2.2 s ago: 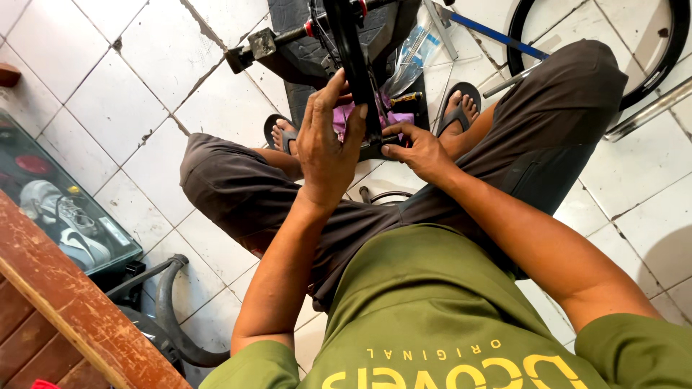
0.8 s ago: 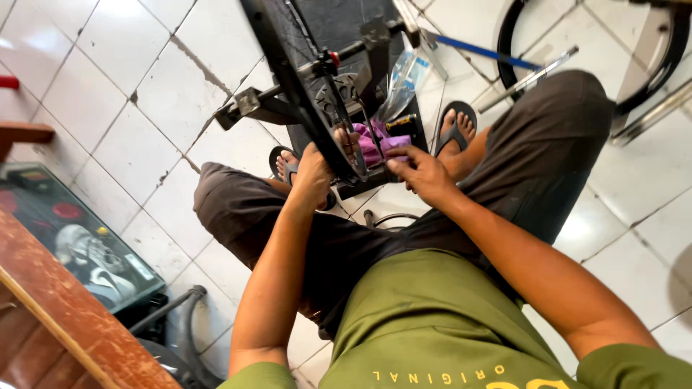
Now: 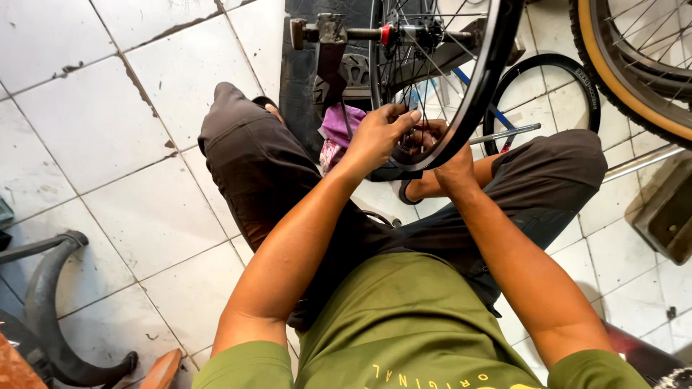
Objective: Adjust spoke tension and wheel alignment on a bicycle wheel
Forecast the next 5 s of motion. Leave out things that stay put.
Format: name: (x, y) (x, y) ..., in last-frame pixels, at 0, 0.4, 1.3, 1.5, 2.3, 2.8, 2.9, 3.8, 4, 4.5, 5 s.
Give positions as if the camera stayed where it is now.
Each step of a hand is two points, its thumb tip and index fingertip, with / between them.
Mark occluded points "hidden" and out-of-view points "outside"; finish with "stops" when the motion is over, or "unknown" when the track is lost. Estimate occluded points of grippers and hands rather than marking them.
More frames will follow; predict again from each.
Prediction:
black spoked bicycle wheel with red hub ends: (438, 59) (439, 55) (440, 63) (440, 64) (438, 62) (438, 65) (438, 65) (435, 58) (437, 57) (433, 43) (451, 80)
small red spoke wrench: (417, 132) (419, 128) (415, 132) (415, 131) (416, 124) (417, 121) hidden hidden hidden (446, 112) hidden
left hand: (418, 111)/(404, 109) (418, 111)/(410, 110) (417, 114)/(417, 105) (418, 114)/(418, 108) (418, 114)/(418, 108) (419, 112)/(417, 107) (419, 113)/(417, 106) (419, 114)/(418, 115) (418, 115)/(417, 115) (412, 80)/(401, 64) (459, 58)/(455, 46)
right hand: (414, 132)/(413, 126) (408, 125)/(411, 121) (409, 124)/(402, 130) (402, 126)/(400, 130) (390, 120)/(391, 122) (403, 120)/(405, 121) (403, 119)/(406, 120) (407, 114)/(413, 114) (407, 114)/(414, 114) (441, 112)/(441, 101) (410, 176)/(413, 159)

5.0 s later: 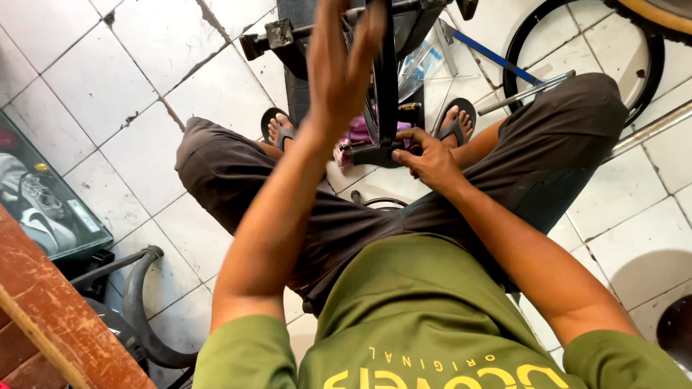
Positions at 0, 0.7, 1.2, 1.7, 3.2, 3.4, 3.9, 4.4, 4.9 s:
left hand: (376, 26)/(374, 16) (377, 145)/(371, 128) (382, 143)/(374, 130) (384, 143)/(375, 131) (383, 143)/(376, 131) (383, 143)/(376, 131) (382, 143)/(375, 131) (378, 144)/(375, 134) (383, 95)/(366, 58)

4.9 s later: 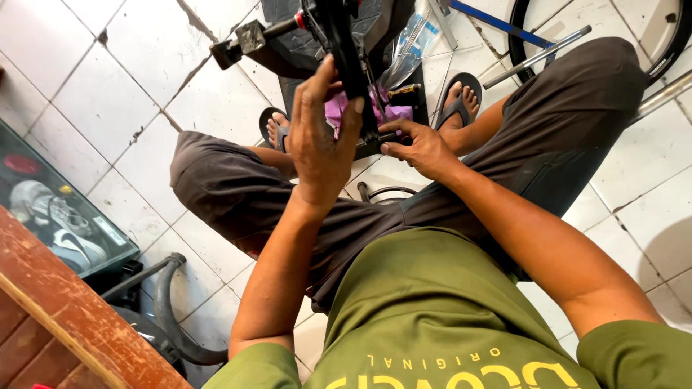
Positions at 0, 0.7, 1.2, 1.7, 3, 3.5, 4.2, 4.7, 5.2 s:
black spoked bicycle wheel with red hub ends: (346, 49) (316, 10) (311, 15) (312, 19) (343, 13) (355, 18) (370, 12) stops
left hand: (356, 97)/(329, 63) (333, 118)/(329, 96) (369, 142)/(365, 124) (366, 147)/(361, 137) (376, 141)/(364, 127) (377, 142)/(365, 126) (378, 141)/(364, 122) (378, 143)/(359, 115) (379, 142)/(364, 120)
right hand: (381, 145)/(380, 130) (384, 139)/(381, 124) (369, 93)/(365, 81) (350, 91)/(357, 94) (356, 98)/(360, 104) (351, 104)/(365, 110) (356, 105)/(375, 113) (368, 96)/(366, 94) (356, 102)/(371, 109)

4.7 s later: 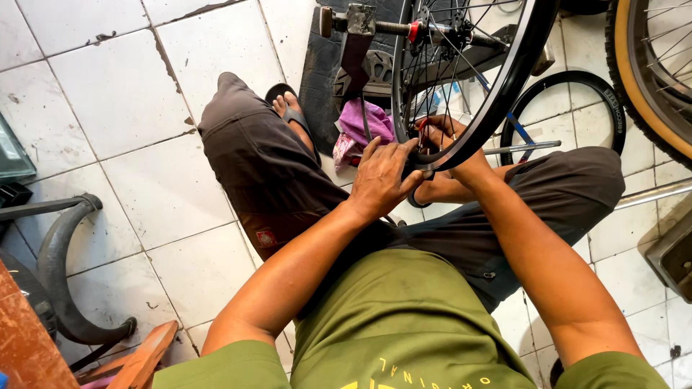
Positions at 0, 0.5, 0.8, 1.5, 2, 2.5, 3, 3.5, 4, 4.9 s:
black spoked bicycle wheel with red hub ends: (467, 59) (465, 57) (467, 55) (482, 65) (473, 91) stops
left hand: (424, 171)/(415, 139) (424, 171)/(414, 145) (421, 170)/(410, 147) (519, 11)/outside (401, 121)/(396, 135) (428, 172)/(430, 156) stops
right hand: (427, 126)/(422, 122) (413, 126)/(418, 136) (403, 132)/(418, 133) (469, 140)/(457, 142) (434, 171)/(433, 160) (421, 174)/(423, 157) stops

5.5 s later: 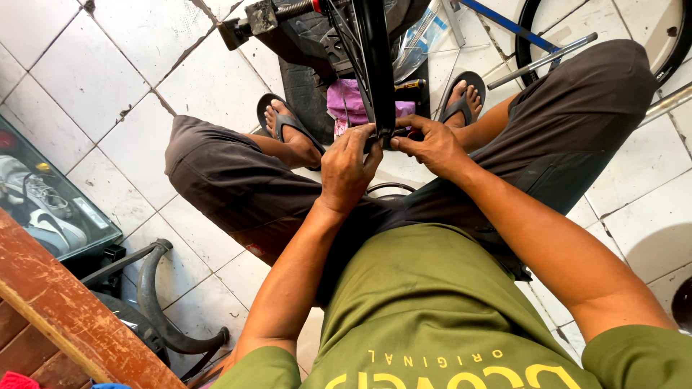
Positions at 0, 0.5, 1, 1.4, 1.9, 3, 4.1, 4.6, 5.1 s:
black spoked bicycle wheel with red hub ends: (368, 49) (366, 46) (366, 7) outside outside (325, 3) (324, 6) (318, 12) outside
small red spoke wrench: hidden hidden hidden hidden hidden (376, 82) hidden hidden (391, 62)
left hand: (380, 136)/(376, 126) (379, 108)/(367, 81) (367, 87)/(350, 56) (331, 119)/(331, 104) (392, 135)/(383, 118) (382, 141)/(376, 123) (382, 145)/(372, 129) (372, 145)/(367, 129) (378, 153)/(386, 146)
right hand: (392, 141)/(391, 124) (393, 141)/(391, 125) (391, 136)/(388, 119) (408, 120)/(400, 110) (395, 83)/(377, 76) (370, 83)/(376, 85) (361, 95)/(362, 102) (360, 98)/(376, 102) (394, 66)/(395, 68)

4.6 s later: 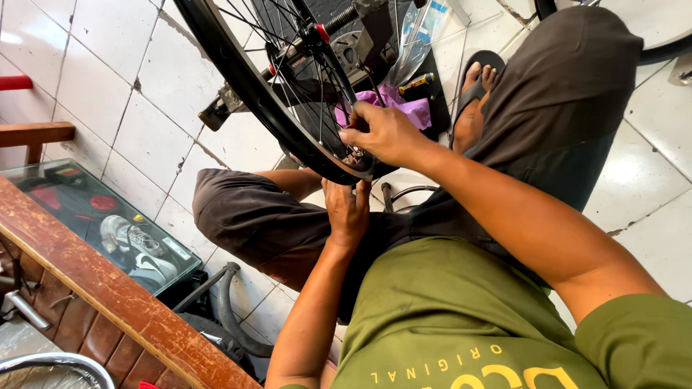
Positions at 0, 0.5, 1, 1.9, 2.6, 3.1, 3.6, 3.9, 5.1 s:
black spoked bicycle wheel with red hub ends: (283, 65) (285, 58) (283, 63) (286, 63) (289, 63) (287, 59) (294, 62) (296, 59) (318, 91)
small red spoke wrench: hidden (355, 100) (357, 111) (355, 127) hidden hidden hidden hidden hidden
left hand: (364, 175)/(356, 160) (368, 185)/(363, 186) (367, 168)/(360, 151) (364, 169)/(358, 150) (366, 167)/(361, 155) (326, 179)/(288, 133) outside outside (362, 182)/(347, 169)
right hand: (339, 136)/(359, 132) (358, 103)/(361, 104) (360, 117)/(358, 113) (348, 127)/(348, 118) (337, 134)/(349, 127) (381, 94)/(375, 87) (390, 165)/(388, 152) (389, 157)/(385, 142) (384, 166)/(380, 147)

